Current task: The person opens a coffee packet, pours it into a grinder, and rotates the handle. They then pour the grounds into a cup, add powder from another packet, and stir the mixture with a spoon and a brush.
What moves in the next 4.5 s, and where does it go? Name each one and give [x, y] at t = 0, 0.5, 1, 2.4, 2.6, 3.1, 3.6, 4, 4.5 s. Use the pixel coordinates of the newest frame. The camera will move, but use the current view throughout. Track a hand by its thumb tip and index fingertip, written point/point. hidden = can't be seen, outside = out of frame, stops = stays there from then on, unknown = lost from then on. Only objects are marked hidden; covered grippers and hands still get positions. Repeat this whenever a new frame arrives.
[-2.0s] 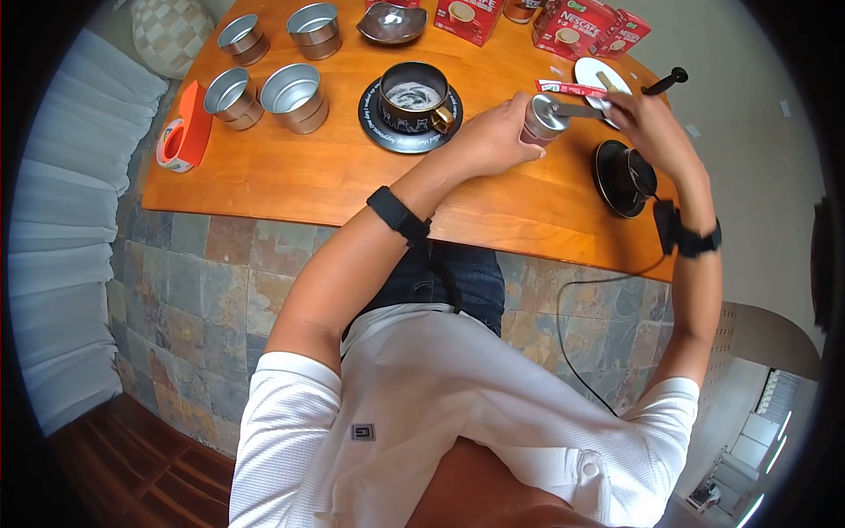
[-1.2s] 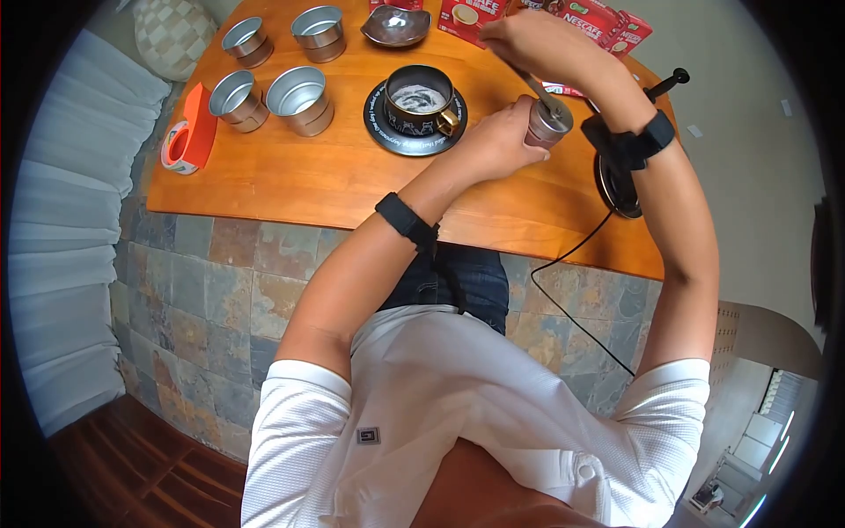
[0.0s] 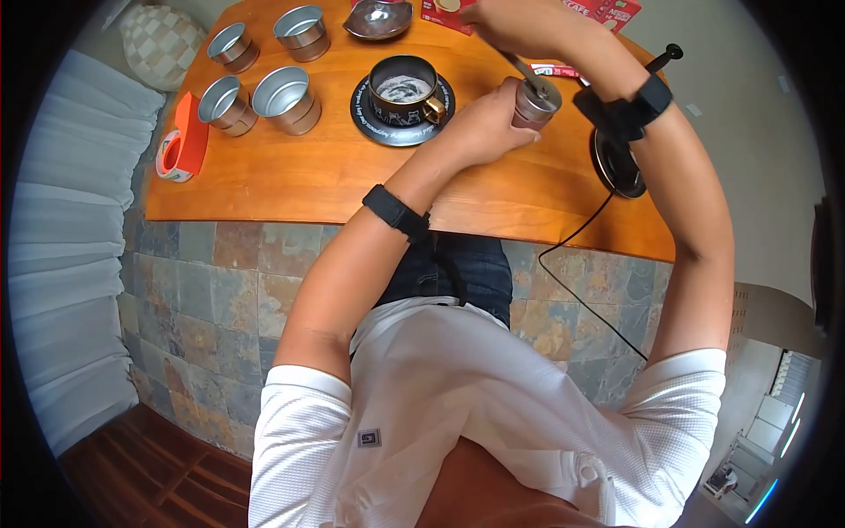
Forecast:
right hand: [491, 26]/[487, 26] [624, 157]/[614, 138] [481, 133]/[469, 122] [460, 45]/[456, 39] [522, 30]/[519, 24] [597, 181]/[592, 163] [462, 40]/[466, 37] [615, 120]/[614, 108] [480, 122]/[453, 108]

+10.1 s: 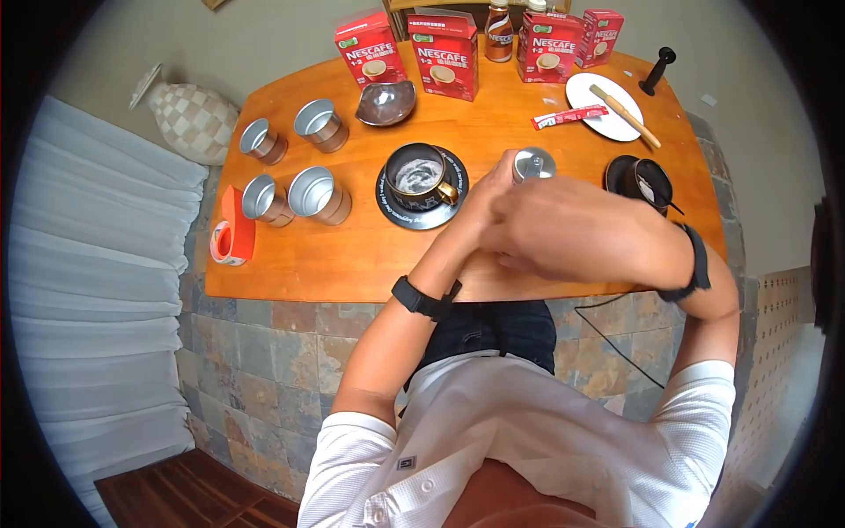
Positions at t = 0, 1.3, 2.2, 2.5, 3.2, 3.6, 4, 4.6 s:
right hand: [513, 253]/[510, 234] [495, 239]/[481, 226] [583, 254]/[575, 234] [487, 231]/[469, 220] [576, 122]/[574, 108] [569, 258]/[564, 243] [444, 156]/[439, 142] [612, 173]/[611, 157]

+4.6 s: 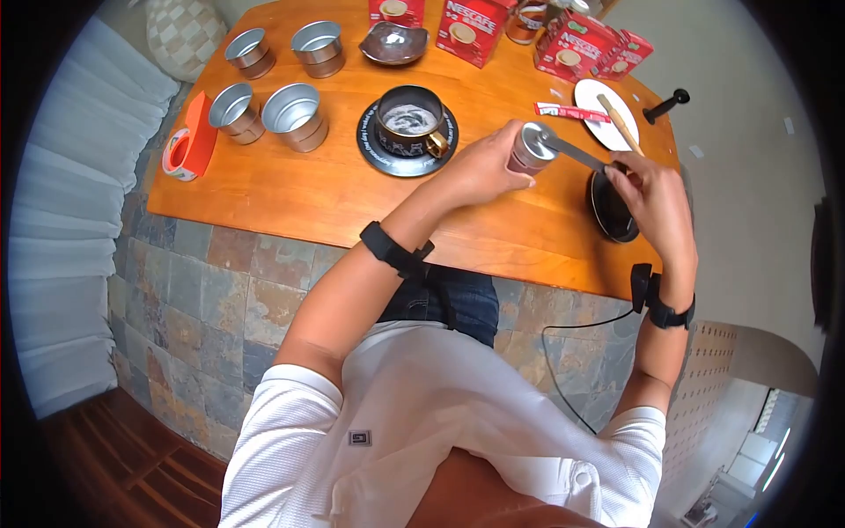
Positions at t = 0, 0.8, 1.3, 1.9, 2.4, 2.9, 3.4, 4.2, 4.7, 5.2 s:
right hand: [614, 173]/[616, 158] [472, 158]/[453, 142] [564, 84]/[563, 74] [571, 244]/[556, 221] [467, 125]/[453, 112] [562, 78]/[560, 75] [603, 216]/[608, 202] [545, 71]/[546, 66] [584, 223]/[586, 213] [456, 94]/[456, 82]

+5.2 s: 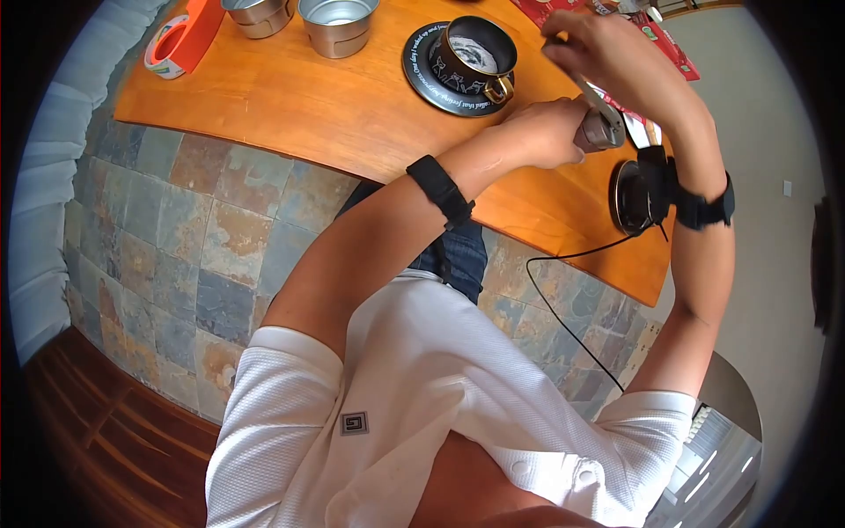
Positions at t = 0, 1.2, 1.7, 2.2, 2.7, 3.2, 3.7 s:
left hand: [574, 160]/[583, 121] [581, 161]/[591, 127] [576, 158]/[587, 110] [576, 153]/[584, 104] [578, 157]/[583, 106] [581, 156]/[589, 110] [588, 139]/[605, 119]
right hand: [562, 52]/[561, 39] [560, 124]/[555, 105] [639, 85]/[638, 85] [620, 218]/[626, 202] [578, 40]/[573, 23] [653, 185]/[659, 181] [554, 131]/[553, 102]

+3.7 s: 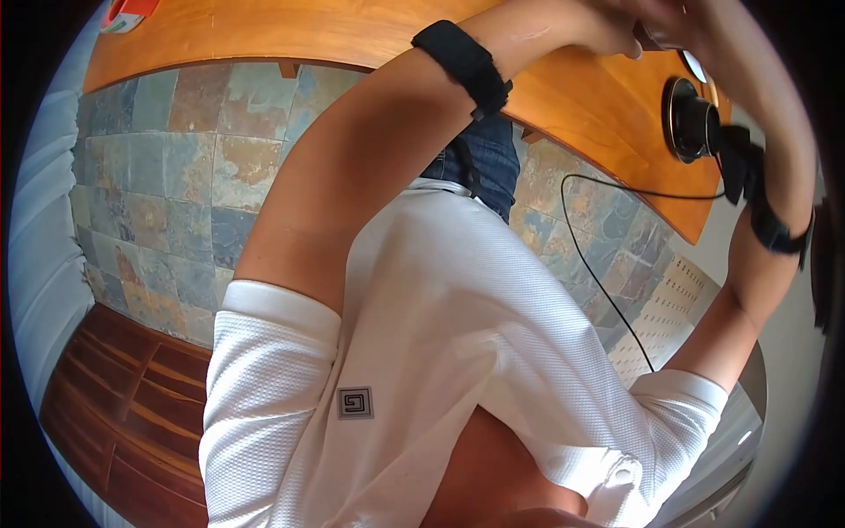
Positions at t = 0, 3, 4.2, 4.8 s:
steel hand-crank coffee grinder: hidden hidden [649, 27] [677, 31]
left hand: [649, 36]/[666, 20] [645, 54]/[651, 5] [635, 52]/[646, 5] [648, 57]/[652, 17]
right hand: outside [720, 38]/[721, 30] outside [666, 91]/[669, 61]

